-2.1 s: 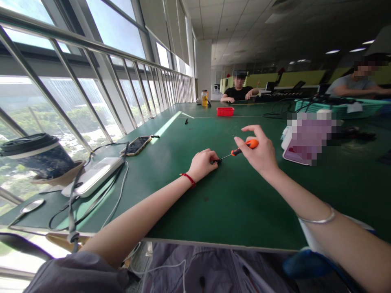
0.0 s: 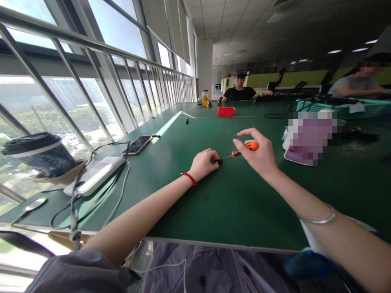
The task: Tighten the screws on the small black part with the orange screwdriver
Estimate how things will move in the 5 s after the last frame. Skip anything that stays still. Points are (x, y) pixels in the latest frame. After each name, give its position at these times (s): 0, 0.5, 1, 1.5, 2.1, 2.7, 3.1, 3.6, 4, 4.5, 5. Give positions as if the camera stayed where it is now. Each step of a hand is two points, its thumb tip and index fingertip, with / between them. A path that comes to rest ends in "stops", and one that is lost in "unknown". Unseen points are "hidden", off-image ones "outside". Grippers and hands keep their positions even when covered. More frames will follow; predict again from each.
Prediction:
right hand: (234, 142)/(239, 138) (233, 142)/(237, 141) (234, 142)/(237, 142) (234, 143)/(237, 144) (234, 146)/(237, 134) (235, 143)/(240, 134) (236, 148)/(237, 154) (233, 150)/(236, 155) (231, 149)/(237, 133) (229, 150)/(236, 131) (230, 149)/(235, 138)

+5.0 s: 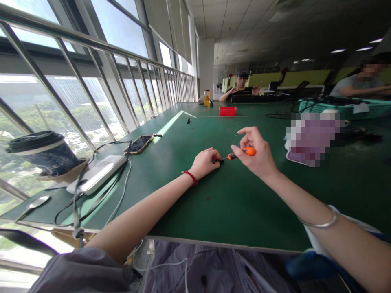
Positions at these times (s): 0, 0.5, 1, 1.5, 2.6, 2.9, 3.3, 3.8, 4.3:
right hand: (232, 148)/(237, 138) (230, 149)/(237, 133) (231, 149)/(235, 137) (229, 150)/(233, 141) (229, 150)/(232, 144) (233, 151)/(235, 134) (232, 151)/(232, 142) (233, 151)/(232, 140) (233, 151)/(233, 139)

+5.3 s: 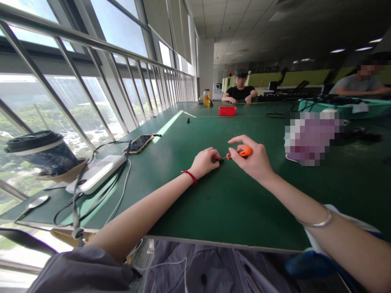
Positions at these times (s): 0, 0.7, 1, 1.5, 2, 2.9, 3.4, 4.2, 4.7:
orange and black screwdriver: (235, 154) (236, 156) (238, 154) (243, 151) (243, 151) (244, 151) (242, 148) (239, 141) (236, 144)
small black part: (219, 160) (219, 160) (219, 160) (219, 160) (219, 160) (219, 160) (219, 158) (218, 153) (218, 153)
right hand: (230, 151)/(230, 146) (229, 153)/(230, 141) (234, 150)/(236, 156) (242, 147)/(242, 153) (242, 146)/(243, 153) (243, 146)/(244, 153) (241, 141)/(243, 145) (239, 133)/(243, 125) (233, 134)/(238, 132)

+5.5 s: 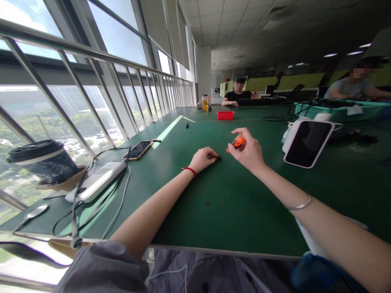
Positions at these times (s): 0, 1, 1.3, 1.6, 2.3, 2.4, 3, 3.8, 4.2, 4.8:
orange and black screwdriver: (233, 146) (238, 145) (231, 154) stops
left hand: (215, 159)/(218, 158) (219, 161)/(221, 160) (221, 161)/(224, 160) (220, 161)/(223, 159) (224, 163)/(222, 162) (223, 161)/(222, 160) (222, 160)/(223, 159) stops
right hand: (229, 145)/(231, 138) (232, 148)/(233, 150) (229, 162)/(226, 157) (228, 160)/(226, 158) (227, 161)/(225, 159) (227, 160)/(226, 158) stops

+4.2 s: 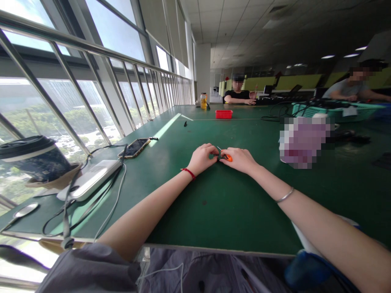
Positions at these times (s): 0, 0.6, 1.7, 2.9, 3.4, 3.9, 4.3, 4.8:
orange and black screwdriver: (225, 155) (227, 154) (237, 149) (234, 153) stops
small black part: (219, 159) (219, 160) (219, 162) (216, 159) (148, 153) stops
left hand: (215, 158)/(217, 157) (217, 159)/(219, 158) (221, 165)/(223, 165) (215, 162)/(216, 162) (151, 152)/(148, 151) unknown
right hand: (222, 160)/(222, 158) (223, 157)/(222, 157) (232, 151)/(232, 153) (231, 161)/(230, 157) stops

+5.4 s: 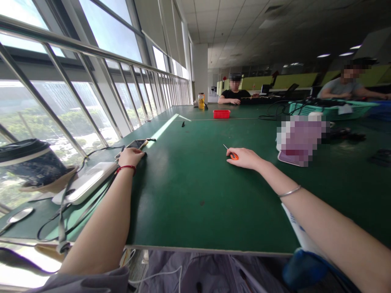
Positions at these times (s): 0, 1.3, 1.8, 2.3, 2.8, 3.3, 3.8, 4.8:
orange and black screwdriver: (231, 153) (231, 143) (239, 141) (236, 144) stops
small black part: (144, 155) (208, 163) (220, 167) stops
left hand: (145, 155)/(142, 154) (208, 163)/(210, 163) (221, 170)/(221, 168) stops
right hand: (228, 161)/(227, 158) (230, 144)/(231, 142) (238, 128)/(245, 137) (232, 133)/(241, 141) stops

